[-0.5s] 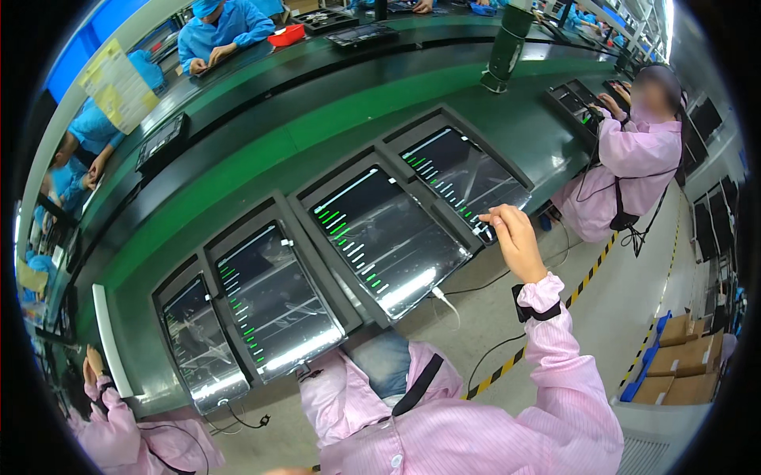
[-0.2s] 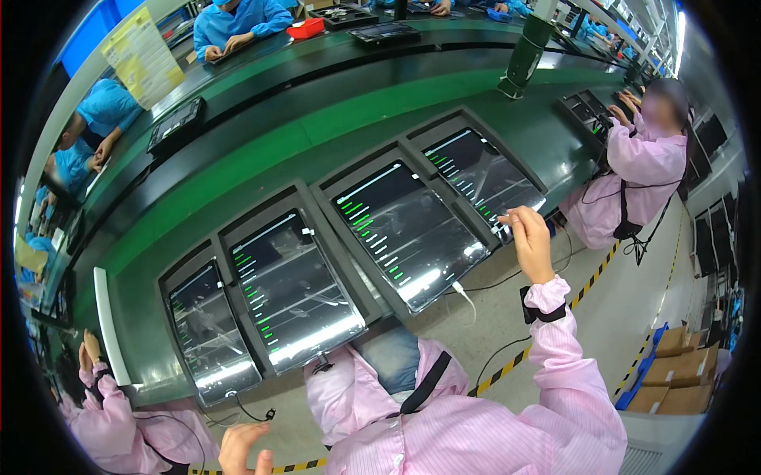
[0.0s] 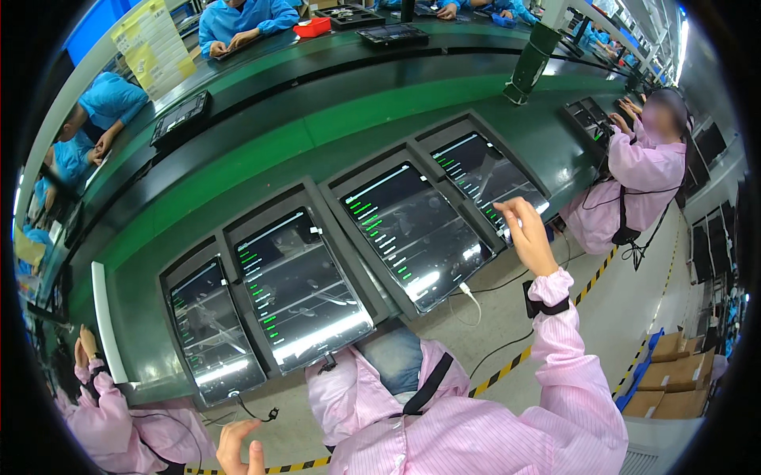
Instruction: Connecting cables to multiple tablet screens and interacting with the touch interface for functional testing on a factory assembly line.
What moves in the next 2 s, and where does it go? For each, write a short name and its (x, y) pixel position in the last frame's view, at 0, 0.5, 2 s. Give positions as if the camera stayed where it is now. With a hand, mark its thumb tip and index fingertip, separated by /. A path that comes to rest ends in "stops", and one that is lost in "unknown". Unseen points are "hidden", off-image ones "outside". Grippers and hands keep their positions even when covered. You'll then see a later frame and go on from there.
left hand: (254, 443)/(255, 426) (244, 436)/(243, 421) (250, 397)/(257, 406)
right hand: (509, 212)/(508, 211) (483, 194)/(480, 186) (353, 342)/(356, 361)

